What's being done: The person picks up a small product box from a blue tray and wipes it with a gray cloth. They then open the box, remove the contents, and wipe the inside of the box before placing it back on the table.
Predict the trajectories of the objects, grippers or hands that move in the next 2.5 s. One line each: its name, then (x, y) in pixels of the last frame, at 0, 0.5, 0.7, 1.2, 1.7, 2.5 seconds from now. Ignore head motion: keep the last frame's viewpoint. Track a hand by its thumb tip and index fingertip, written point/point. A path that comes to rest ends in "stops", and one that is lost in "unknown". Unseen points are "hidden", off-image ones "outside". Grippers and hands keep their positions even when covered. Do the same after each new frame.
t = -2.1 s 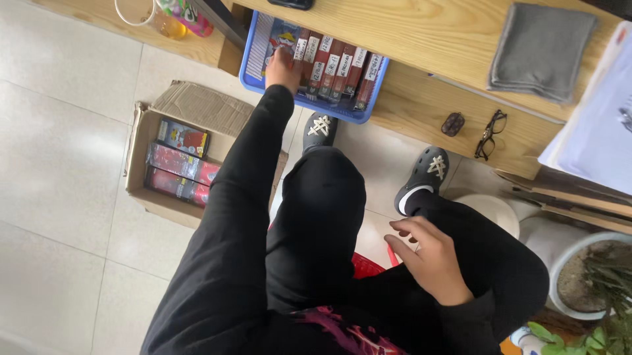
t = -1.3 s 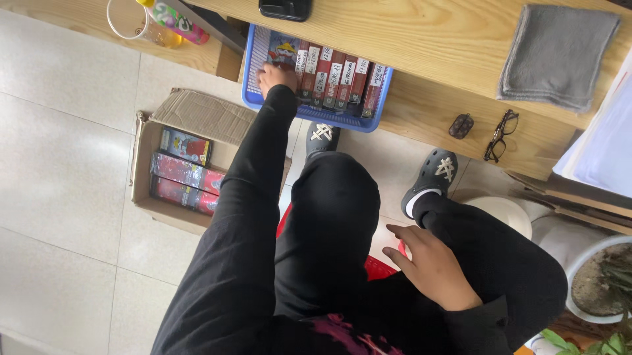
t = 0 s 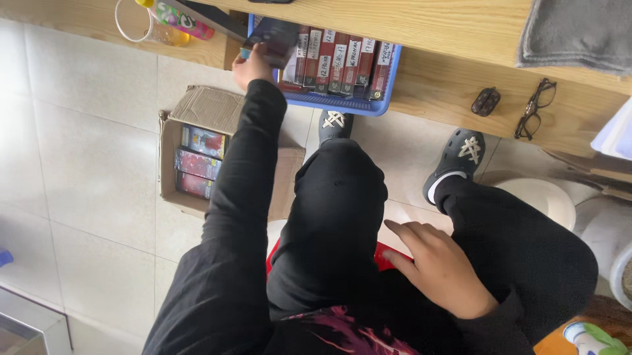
blue cartoon-printed product box: (272, 41) (297, 61) (419, 89) (554, 155) (518, 179) (516, 183)
black smartphone: (278, 7) (278, 7) (278, 7) outside outside outside
left hand: (262, 48)/(250, 56) (283, 100)/(275, 86) (387, 149)/(368, 90) (308, 1)/outside outside outside
right hand: (387, 260)/(389, 229) (413, 212)/(418, 189) (455, 181)/(464, 141) (549, 184)/(544, 152) (514, 208)/(507, 178) (509, 212)/(505, 182)

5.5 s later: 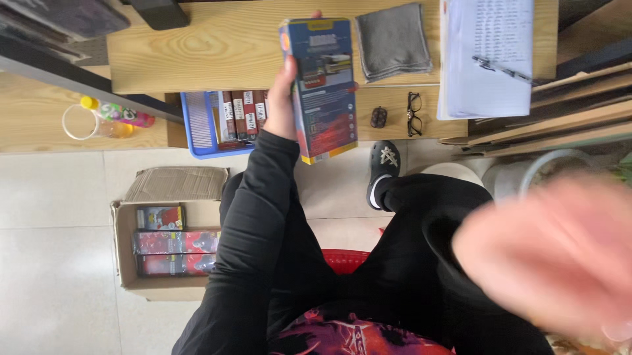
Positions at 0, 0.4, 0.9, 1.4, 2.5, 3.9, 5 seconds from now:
blue cartoon-printed product box: (321, 91) (324, 92) (330, 97) (341, 131) (358, 142) (357, 144) (358, 148)
gray cloth: (393, 41) (393, 41) (418, 91) (351, 103) (369, 88) (383, 77) (388, 82)
left hand: (292, 63)/(320, 26) (293, 62)/(326, 40) (303, 57)/(336, 52) (333, 75)/(356, 64) (352, 94)/(368, 67) (350, 99)/(375, 85) (357, 108)/(379, 88)

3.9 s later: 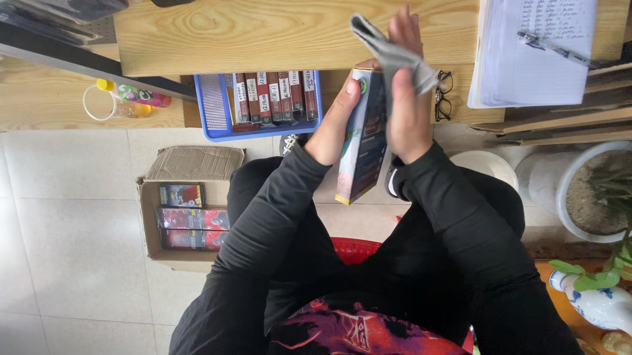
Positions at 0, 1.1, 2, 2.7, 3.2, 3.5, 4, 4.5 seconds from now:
blue cartoon-printed product box: (362, 135) (362, 140) (378, 134) (380, 132) (363, 128) (371, 124) (355, 118) (322, 88)
gray cloth: (393, 57) (393, 64) (400, 73) (413, 93) (396, 116) (404, 125) (445, 77) (383, 97)
left hand: (353, 84)/(385, 65) (360, 96)/(388, 69) (375, 174)/(351, 124) (378, 173)/(354, 132) (377, 153)/(362, 121) (382, 157)/(365, 129) (310, 74)/(344, 39) (266, 51)/(299, 23)
right hand: (402, 80)/(390, 37) (404, 88)/(390, 41) (449, 133)/(400, 91) (445, 146)/(398, 107) (430, 163)/(381, 119) (444, 168)/(385, 136) (476, 59)/(424, 37) (357, 125)/(367, 66)

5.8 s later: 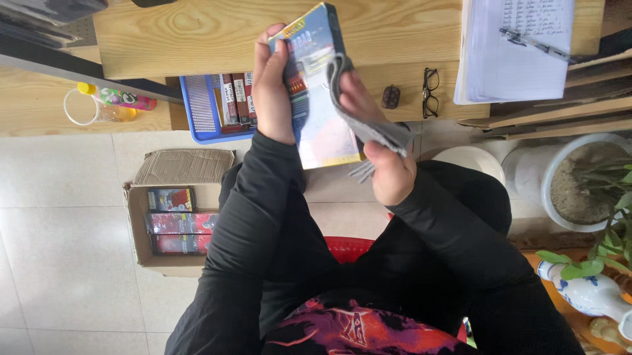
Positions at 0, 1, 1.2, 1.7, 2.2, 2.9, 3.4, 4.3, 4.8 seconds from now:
blue cartoon-printed product box: (316, 89) (291, 72) (315, 90) (331, 97) (259, 56) (338, 139) (287, 71) (353, 152) (332, 149)
gray cloth: (365, 118) (361, 134) (367, 108) (379, 81) (351, 127) (358, 81) (305, 149) (407, 107) (339, 146)
left hand: (281, 48)/(284, 37) (249, 37)/(249, 24) (294, 51)/(282, 35) (320, 62)/(298, 47) (210, 30)/(203, 18) (339, 87)/(360, 80) (244, 48)/(276, 9) (351, 118)/(352, 94) (317, 84)/(333, 96)
right hand: (370, 146)/(343, 100) (363, 152)/(347, 116) (363, 124)/(354, 86) (372, 108)/(368, 61) (355, 134)/(341, 99) (343, 142)/(341, 79) (295, 201)/(287, 152) (439, 104)/(408, 80) (344, 188)/(327, 145)

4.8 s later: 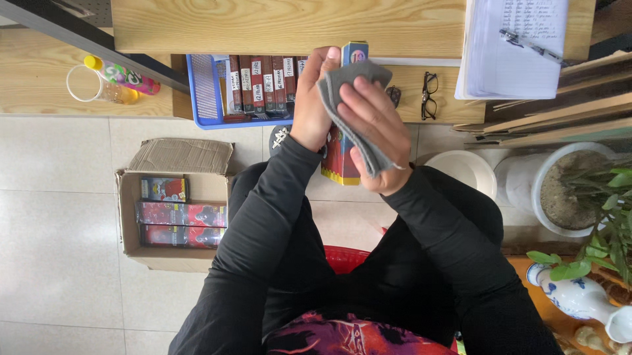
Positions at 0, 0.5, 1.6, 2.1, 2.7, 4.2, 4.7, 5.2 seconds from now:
blue cartoon-printed product box: (344, 123) (330, 97) (323, 91) (356, 112) (355, 64) (309, 48) (363, 81) (308, 52)
gray cloth: (355, 110) (341, 150) (357, 131) (425, 76) (449, 74) (376, 107) (420, 82) (359, 120)
left hand: (336, 56)/(348, 71) (311, 47)/(325, 58) (299, 44)/(301, 47) (347, 74)/(339, 53) (372, 84)/(346, 47) (343, 67)/(311, 37) (383, 96)/(374, 76) (340, 65)/(285, 35)
right hand: (358, 152)/(343, 111) (354, 182)/(331, 152) (362, 147)/(350, 119) (451, 72)/(439, 61) (467, 65)/(440, 41) (393, 97)/(382, 82) (441, 75)/(414, 59) (378, 103)/(366, 98)

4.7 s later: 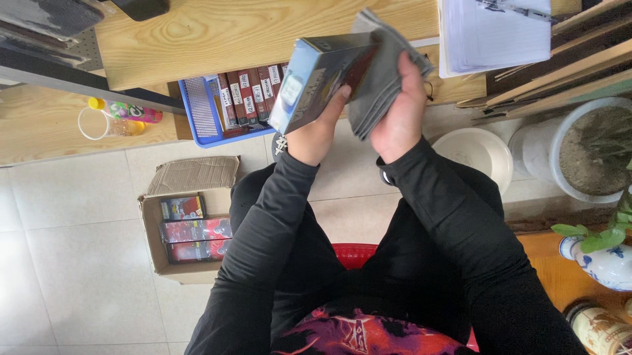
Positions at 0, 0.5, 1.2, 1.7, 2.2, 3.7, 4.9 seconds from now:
blue cartoon-printed product box: (324, 81) (266, 63) (306, 58) (356, 123) (289, 64) (345, 120) (334, 130)
gray cloth: (385, 71) (334, 118) (319, 106) (378, 59) (306, 133) (381, 84) (353, 68)
left hand: (346, 93)/(335, 74) (298, 70)/(242, 51) (260, 65)/(321, 57) (348, 98)/(376, 86) (254, 52)/(306, 47) (350, 120)/(363, 80) (325, 97)/(351, 75)
right hand: (404, 60)/(375, 49) (348, 99)/(338, 95) (291, 162)/(283, 119) (375, 66)/(371, 29) (298, 180)/(283, 142) (406, 104)/(367, 66) (336, 125)/(337, 65)

